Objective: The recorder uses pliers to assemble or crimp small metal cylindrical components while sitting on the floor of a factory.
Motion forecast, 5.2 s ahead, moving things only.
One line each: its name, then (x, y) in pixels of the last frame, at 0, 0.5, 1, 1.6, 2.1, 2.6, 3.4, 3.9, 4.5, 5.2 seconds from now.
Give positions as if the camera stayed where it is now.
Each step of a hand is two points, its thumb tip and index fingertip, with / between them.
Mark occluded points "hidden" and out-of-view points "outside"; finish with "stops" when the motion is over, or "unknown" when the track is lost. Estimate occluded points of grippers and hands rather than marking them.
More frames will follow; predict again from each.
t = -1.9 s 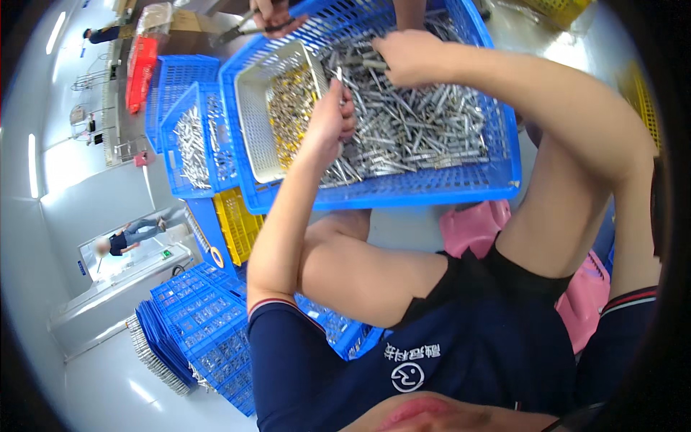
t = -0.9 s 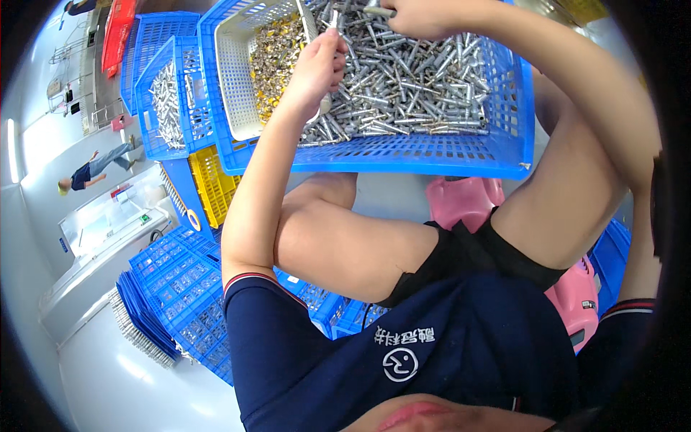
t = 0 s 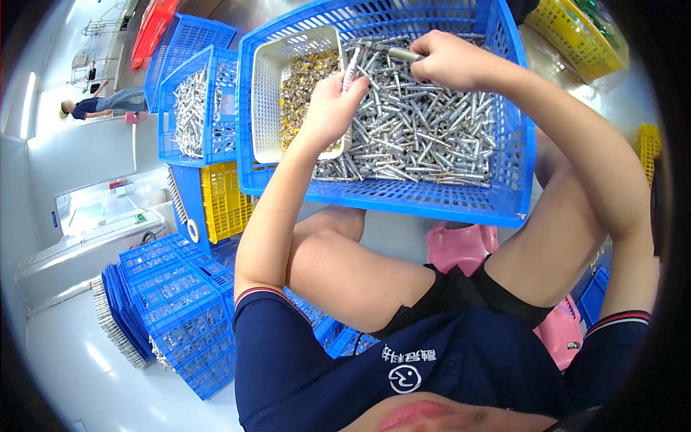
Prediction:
pliers with grey-green handles: (397, 52) (405, 64) (409, 84) hidden hidden (406, 89) (414, 86) (410, 74) (396, 72) (394, 64)
ribbed silver metal cylinder: (350, 73) (357, 79) (366, 95) hidden hidden (355, 109) (361, 99) (360, 86) (346, 86) (355, 85)
left hand: (365, 81)/(358, 98) (372, 89)/(362, 103) (378, 103)/(365, 119) (366, 105)/(369, 101) (330, 107)/(325, 113) (383, 120)/(364, 128) (378, 118)/(366, 119) (382, 107)/(363, 104) (374, 102)/(351, 108) (391, 101)/(361, 102)
right hand: (417, 71)/(425, 73) (421, 82)/(424, 81) (426, 102)/(429, 98) (415, 104)/(414, 91) (374, 108)/(383, 96) (421, 108)/(430, 103) (427, 106)/(441, 111) (427, 97)/(438, 101) (420, 98)/(424, 89) (418, 87)/(418, 58)

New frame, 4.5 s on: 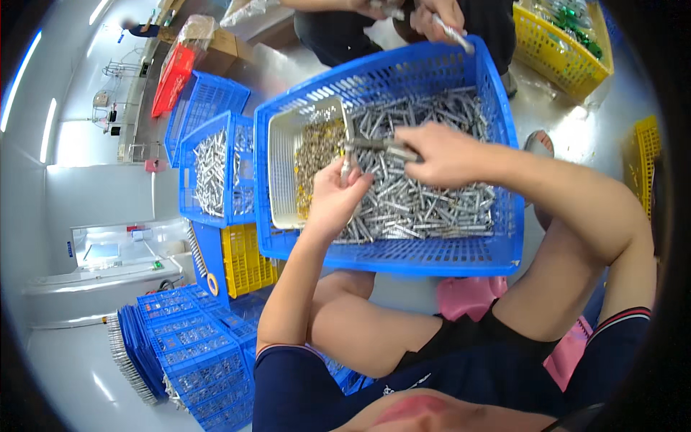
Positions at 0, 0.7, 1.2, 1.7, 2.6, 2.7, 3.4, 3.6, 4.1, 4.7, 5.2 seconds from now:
pliers with grey-green handles: (389, 147) (387, 139) (397, 138) (388, 137) (387, 135) (386, 132) (375, 136) (373, 144) (382, 136) (394, 137) (403, 135)
ribbed silver metal cylinder: (347, 164) (352, 166) (363, 159) (356, 156) (358, 158) (357, 156) (353, 155) (352, 164) (356, 160) (362, 152) (370, 149)
left hand: (371, 176)/(352, 184) (384, 177)/(359, 180) (392, 167)/(371, 174) (388, 161)/(367, 169) (392, 162)/(368, 170) (391, 160)/(368, 168) (381, 155)/(360, 165) (383, 164)/(362, 172) (387, 160)/(365, 170) (394, 156)/(374, 163) (397, 152)/(381, 154)
right hand: (410, 169)/(414, 159) (409, 158)/(407, 130) (417, 158)/(415, 124) (407, 154)/(403, 124) (409, 154)/(392, 113) (409, 154)/(391, 112) (390, 158)/(373, 120) (390, 168)/(371, 127) (405, 165)/(374, 126) (413, 163)/(389, 120) (415, 152)/(399, 117)

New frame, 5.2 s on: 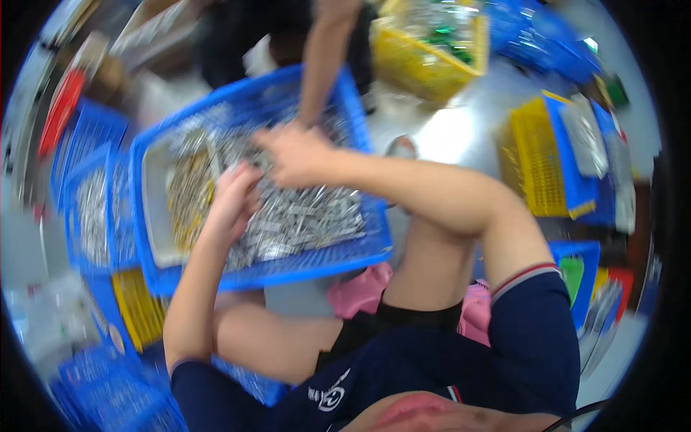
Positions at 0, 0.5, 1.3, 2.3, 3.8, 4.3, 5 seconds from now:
pliers with grey-green handles: (265, 155) (273, 153) (275, 172) (281, 171) (259, 156) (253, 160) (247, 155)
ribbed silver metal cylinder: (236, 171) (243, 168) (242, 188) (245, 177) (222, 200) (218, 195) (201, 173)
left hand: (260, 171)/(246, 175) (271, 175)/(250, 179) (267, 201)/(247, 203) (259, 197)/(242, 200) (250, 227)/(228, 227) (254, 219)/(228, 222) (225, 184)/(203, 200)
right hand: (277, 170)/(261, 139) (287, 166)/(277, 140) (289, 188)/(289, 176) (297, 186)/(292, 183) (268, 163)/(265, 149) (265, 168)/(261, 154) (258, 165)/(257, 149)

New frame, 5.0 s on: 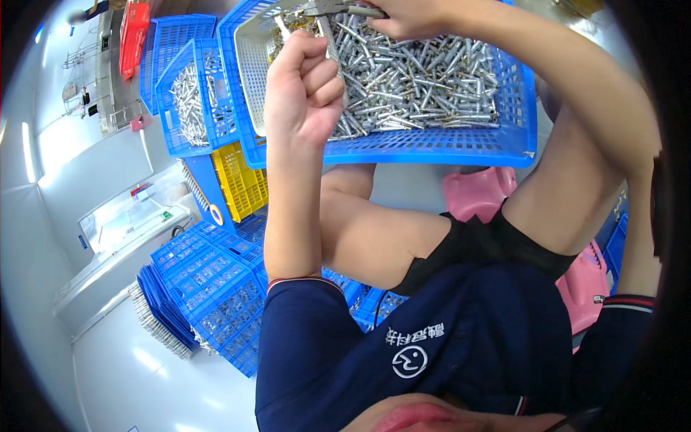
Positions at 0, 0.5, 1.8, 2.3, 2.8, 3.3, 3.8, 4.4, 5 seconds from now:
pliers with grey-green handles: (351, 9) (415, 3) (347, 59) (331, 68) (332, 76) (334, 76) (338, 70) (325, 77) (320, 60)
ribbed silver metal cylinder: (284, 30) (185, 94) hidden hidden hidden hidden hidden hidden hidden
ribbed silver metal cylinder: hidden hidden (256, 92) (297, 92) (305, 93) (305, 96) (305, 86) (294, 99) (274, 109)
left hand: (321, 39)/(291, 61) (263, 60)/(255, 82) (272, 89)/(266, 105) (302, 95)/(300, 94) (305, 99)/(302, 100) (305, 101)/(302, 102) (306, 94)/(304, 94) (291, 100)/(287, 97) (276, 113)/(271, 113)
right hand: (367, 19)/(365, 2) (452, 12)/outside (374, 74)/(352, 51) (355, 75)/(323, 51) (352, 85)/(335, 58) (353, 82)/(338, 59) (357, 75)/(343, 52) (349, 70)/(317, 58) (343, 53)/(314, 41)

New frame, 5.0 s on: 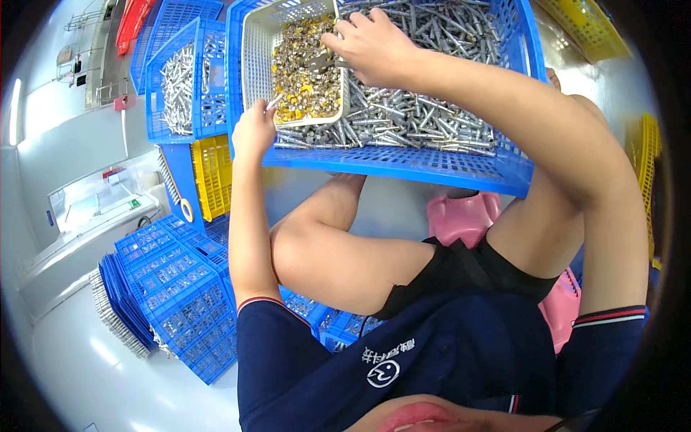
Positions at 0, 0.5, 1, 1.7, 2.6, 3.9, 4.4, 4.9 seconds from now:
pliers with grey-green handles: (336, 60) (368, 43) (381, 30) hidden hidden outside (430, 10) outside
left hand: (272, 109)/(267, 108) (109, 274)/(106, 274) (263, 148)/(262, 158) (277, 237)/(270, 232) (279, 189)/(274, 184) (458, 77)/(457, 67) (167, 141)/(163, 137) (351, 70)/(343, 59)
right hand: (361, 58)/(334, 39) (385, 54)/(367, 37) (411, 43)/(395, 18) (432, 80)/(405, 49) (447, 27)/outside (458, 14)/outside (470, 42)/outside (437, 17)/outside

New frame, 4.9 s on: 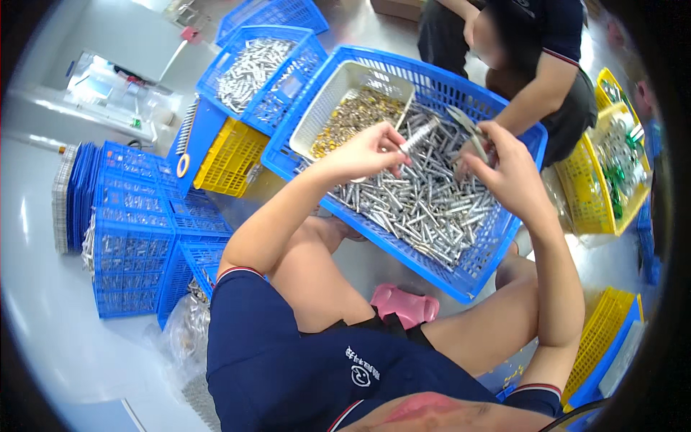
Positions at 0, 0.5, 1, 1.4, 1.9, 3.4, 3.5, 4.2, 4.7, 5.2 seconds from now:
pliers with grey-green handles: (473, 132) (463, 130) (458, 142) (449, 148) (442, 149) (448, 167) (450, 167) (451, 176) (445, 179) (440, 169)
ribbed silver metal cylinder: (418, 135) (427, 146) (423, 151) (414, 147) (407, 147) (417, 160) (420, 160) (425, 165) (418, 165) (411, 157)
left hand: (403, 156)/(401, 145) (425, 161)/(433, 150) (426, 171)/(416, 154) (411, 154)/(407, 160) (411, 151)/(410, 157) (423, 164)/(415, 168) (426, 163)/(418, 166) (428, 171)/(418, 166) (424, 168)/(417, 162) (414, 162)/(408, 157)
right hand: (473, 158)/(481, 130) (460, 149)/(469, 126) (471, 165)/(469, 134) (461, 168)/(457, 139) (447, 168)/(451, 137) (452, 193)/(457, 177) (455, 192)/(460, 178) (454, 196)/(458, 183) (444, 195)/(444, 185) (437, 189)/(444, 174)

